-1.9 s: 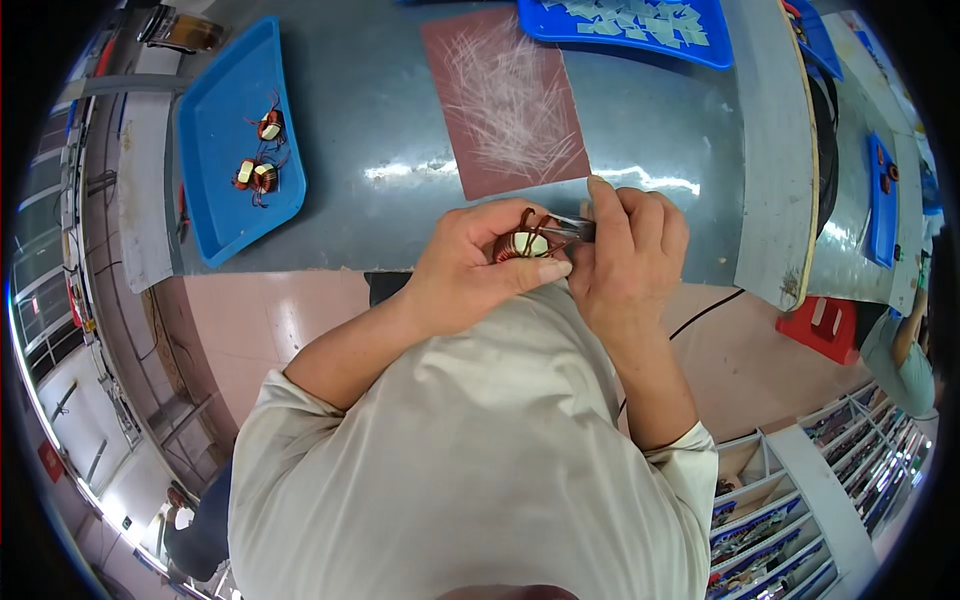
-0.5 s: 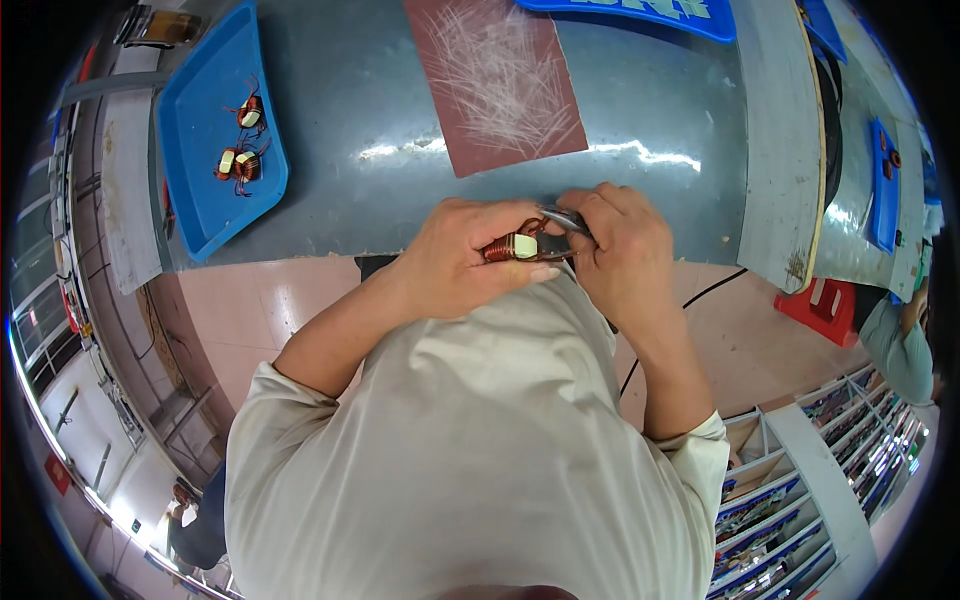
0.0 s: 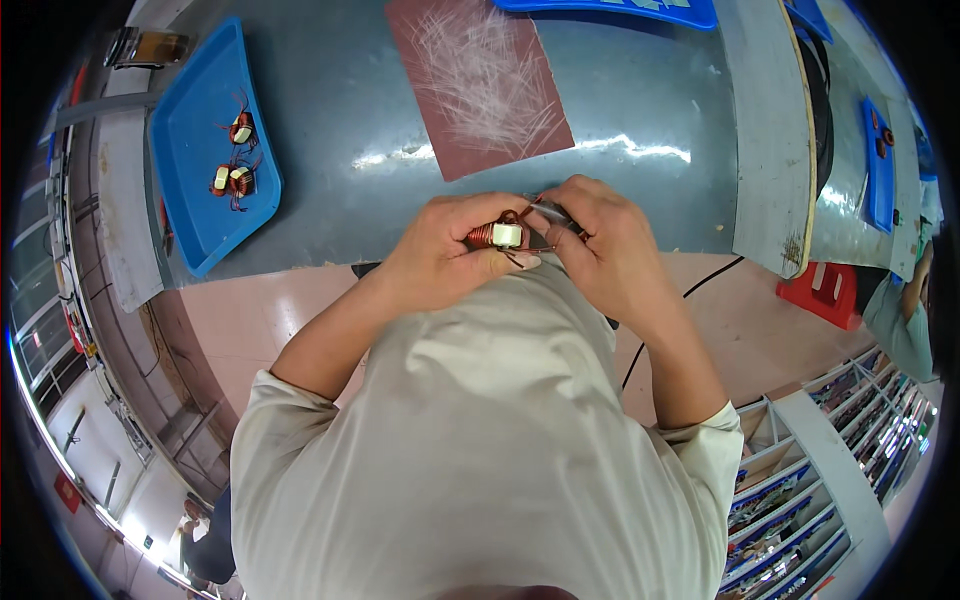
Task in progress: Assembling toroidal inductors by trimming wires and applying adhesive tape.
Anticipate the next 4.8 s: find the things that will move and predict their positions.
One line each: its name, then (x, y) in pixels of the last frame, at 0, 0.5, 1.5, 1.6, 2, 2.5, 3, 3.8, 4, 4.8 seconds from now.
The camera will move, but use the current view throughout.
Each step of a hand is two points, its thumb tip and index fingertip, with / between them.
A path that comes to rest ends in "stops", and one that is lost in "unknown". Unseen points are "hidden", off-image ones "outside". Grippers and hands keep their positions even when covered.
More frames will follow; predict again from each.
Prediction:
copper-wound toroidal inductor: (501, 235) (497, 223) (511, 216) (511, 219) (517, 223) (516, 242) (512, 249) (495, 218) (501, 220) (510, 208)
needle-nose pliers with gray handles: (564, 219) (550, 205) (588, 186) (580, 188) (556, 195) (568, 221) (569, 233) (605, 192) (566, 210) (572, 203)
left hand: (529, 266)/(531, 229) (531, 247)/(526, 219) (544, 227)/(539, 211) (545, 229)/(534, 218) (545, 238)/(540, 221) (532, 269)/(525, 243) (531, 278)/(523, 252) (523, 245)/(539, 206) (527, 249)/(546, 207) (537, 230)/(530, 211)
right hand: (551, 226)/(544, 209) (556, 216)/(549, 196) (581, 208)/(584, 162) (583, 205)/(584, 162) (564, 212)/(563, 166) (569, 232)/(556, 216) (562, 246)/(548, 233) (600, 199)/(598, 180) (568, 224)/(560, 206) (577, 216)/(571, 195)

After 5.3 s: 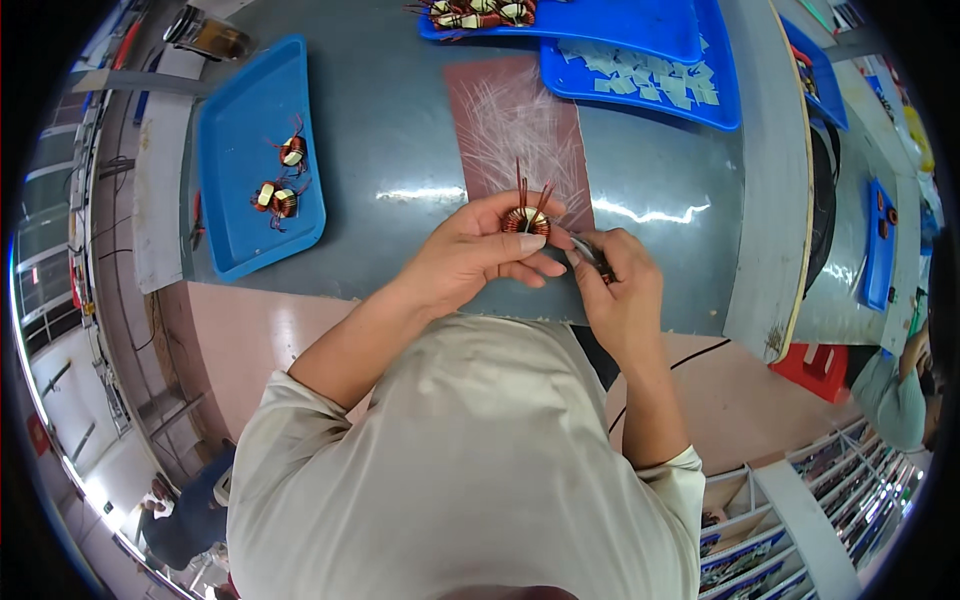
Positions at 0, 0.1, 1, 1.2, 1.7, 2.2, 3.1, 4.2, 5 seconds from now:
copper-wound toroidal inductor: (526, 226) (528, 225) (474, 241) (450, 236) (299, 222) (380, 161) (519, 2) hidden hidden
needle-nose pliers with gray handles: (594, 256) (596, 257) (574, 258) (581, 257) (599, 255) (575, 255) stops
copper-wound toroidal inductor: (266, 195) (266, 195) (266, 195) (266, 195) (266, 195) (266, 195) hidden (265, 194) outside
left hand: (538, 233)/(559, 208) (541, 231)/(557, 208) (486, 234)/(493, 221) (470, 234)/(476, 224) (318, 225)/(315, 213) (405, 168)/(387, 150) (542, 8)/outside (277, 204)/(285, 165) outside
right hand: (580, 258)/(585, 247) (583, 260)/(587, 246) (569, 269)/(572, 249) (579, 265)/(577, 248) (593, 256)/(593, 248) (554, 257)/(576, 227) (653, 59)/(656, 62) (658, 61)/(657, 60) outside

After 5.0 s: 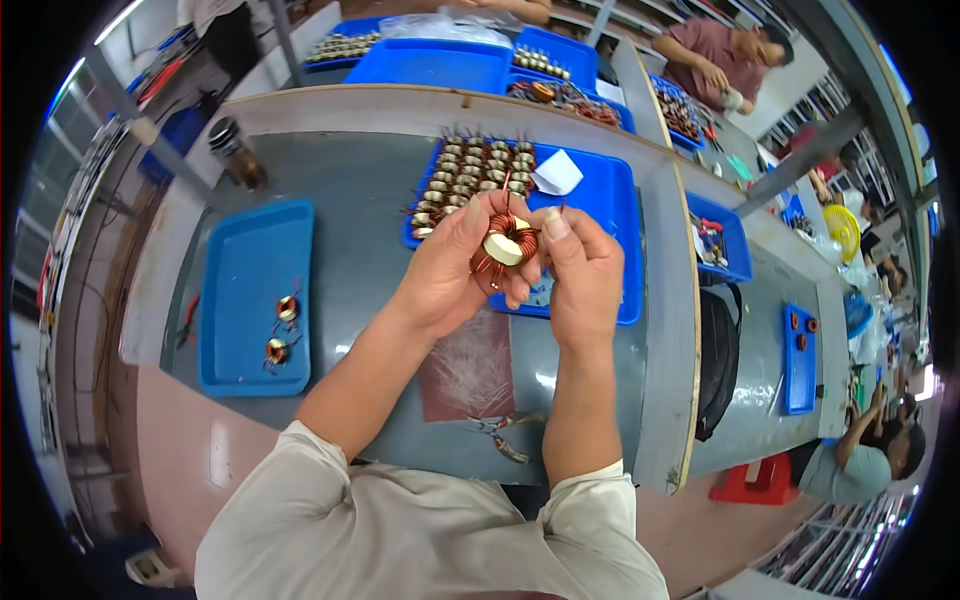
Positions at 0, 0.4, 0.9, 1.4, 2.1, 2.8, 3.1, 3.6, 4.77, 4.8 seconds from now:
copper-wound toroidal inductor: (509, 242) (554, 226) (523, 226) (540, 205) (501, 208) (486, 209) (475, 204) (457, 206) (481, 202) (481, 203)
left hand: (464, 193)/(526, 216) (549, 229)/(564, 218) (523, 231)/(543, 222) (548, 260)/(542, 181) (501, 185)/(508, 226) (509, 186)/(496, 221) (501, 180)/(487, 216) (494, 195)/(473, 222) (486, 175)/(487, 215) (483, 171)/(488, 214)
right hand: (556, 215)/(525, 224) (575, 209)/(565, 206) (552, 217)/(549, 228) (572, 205)/(566, 226) (542, 225)/(530, 240) (506, 236)/(511, 274) (507, 230)/(501, 271) (490, 230)/(502, 279) (492, 235)/(495, 243) (490, 237)/(495, 243)

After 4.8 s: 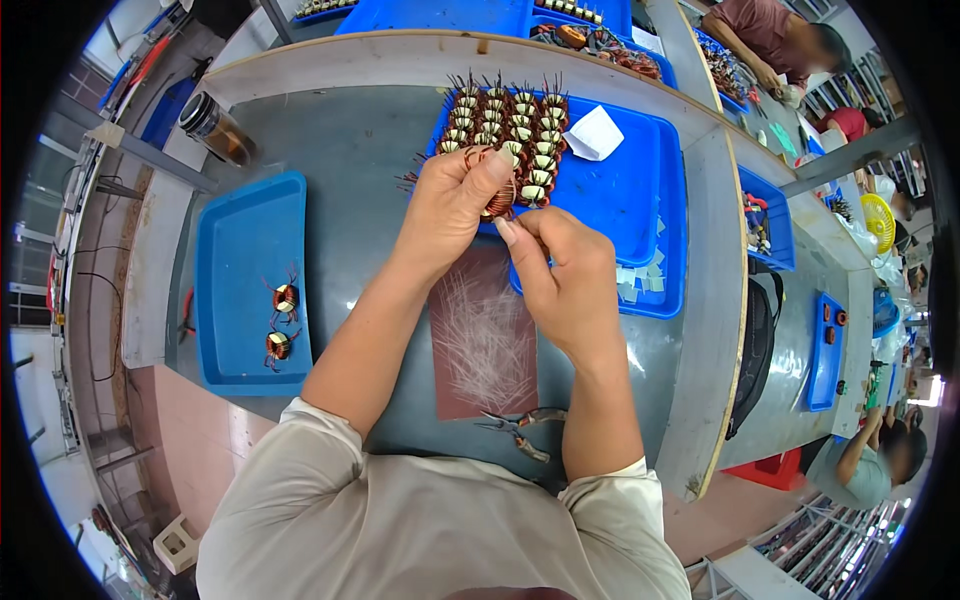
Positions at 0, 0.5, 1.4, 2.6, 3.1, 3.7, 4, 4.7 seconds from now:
copper-wound toroidal inductor: (497, 195) (501, 176) (507, 208) (497, 195) (512, 197) (513, 201) (516, 207) (533, 218)
left hand: (498, 143)/(507, 194) (493, 189)/(539, 158) (532, 240)/(537, 197) (525, 230)/(527, 192) (538, 232)/(541, 189) (538, 232)/(543, 201) (542, 242)/(544, 199) (538, 261)/(557, 208)
right hand: (510, 227)/(516, 232) (530, 222)/(539, 202) (578, 225)/(556, 210) (580, 232)/(555, 200) (578, 213)/(554, 204) (579, 212)/(555, 213) (562, 210)/(560, 200) (556, 228)/(555, 241)

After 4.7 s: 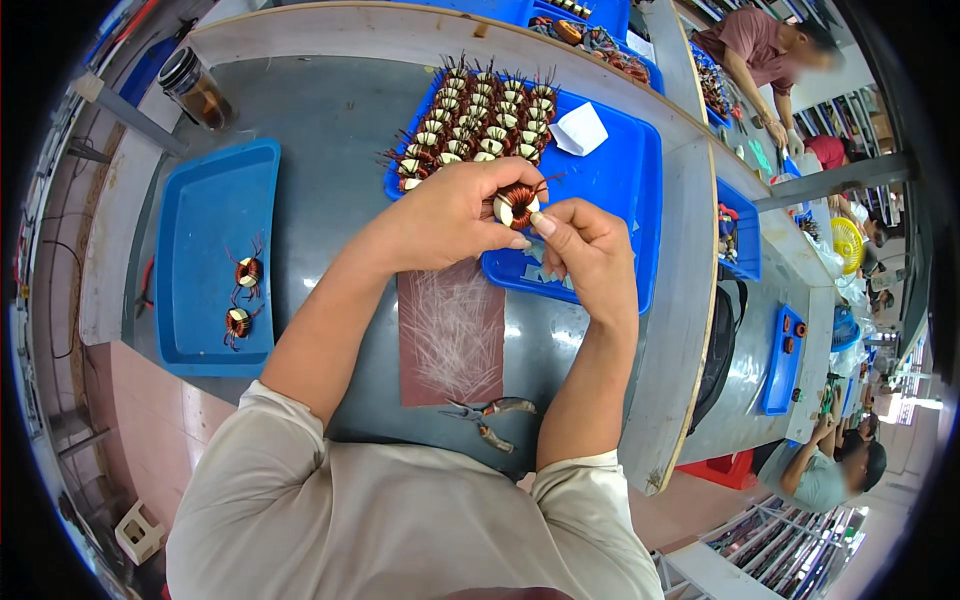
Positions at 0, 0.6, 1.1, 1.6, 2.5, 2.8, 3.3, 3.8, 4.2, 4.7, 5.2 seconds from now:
copper-wound toroidal inductor: (514, 206) (502, 188) (491, 179) (512, 182) (518, 190) (511, 200) (502, 201) (504, 217) (500, 200) (479, 201) (480, 187)
left hand: (516, 248)/(540, 198) (505, 218)/(520, 175) (494, 202)/(501, 164) (529, 216)/(534, 171) (535, 164)/(539, 183) (530, 165)/(510, 202) (527, 159)/(515, 206) (536, 188)/(510, 225) (524, 149)/(519, 207) (503, 151)/(505, 195) (508, 177)/(504, 201)
right hand: (538, 217)/(534, 230) (513, 214)/(526, 229) (508, 205)/(518, 250) (548, 212)/(533, 264) (540, 200)/(521, 217) (530, 219)/(511, 240) (503, 232)/(502, 222) (513, 247)/(510, 261) (508, 234)/(519, 242) (506, 214)/(502, 225) (496, 223)/(505, 238)

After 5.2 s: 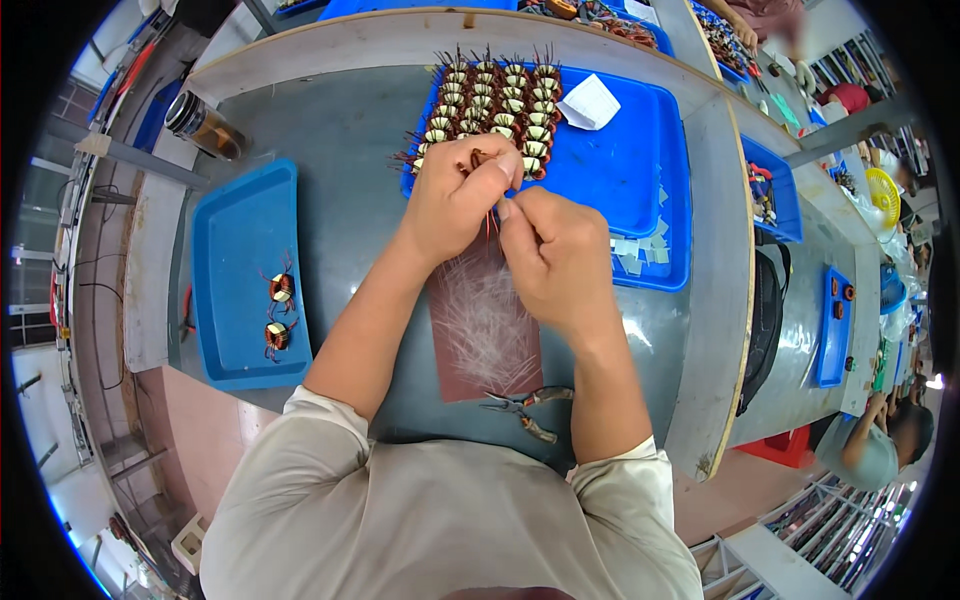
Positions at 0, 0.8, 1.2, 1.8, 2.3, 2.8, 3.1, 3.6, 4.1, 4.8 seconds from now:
copper-wound toroidal inductor: (483, 174) (471, 192) (458, 180) (472, 185) (485, 195) (492, 191) (459, 177) (468, 177) (482, 180) (481, 176)
left hand: (509, 160)/(511, 185) (465, 149)/(488, 150) (444, 134)/(484, 156) (463, 132)/(498, 160) (484, 150)/(509, 179) (483, 147)/(503, 178) (443, 130)/(478, 159) (463, 132)/(486, 161) (481, 143)/(497, 175) (478, 132)/(494, 166)
right hand: (504, 208)/(517, 222) (510, 203)/(511, 229) (481, 233)/(493, 212) (482, 205)/(507, 211) (495, 205)/(510, 217) (495, 208)/(520, 233) (487, 220)/(513, 217) (492, 207)/(490, 199) (513, 195)/(508, 185) (531, 184)/(502, 183)

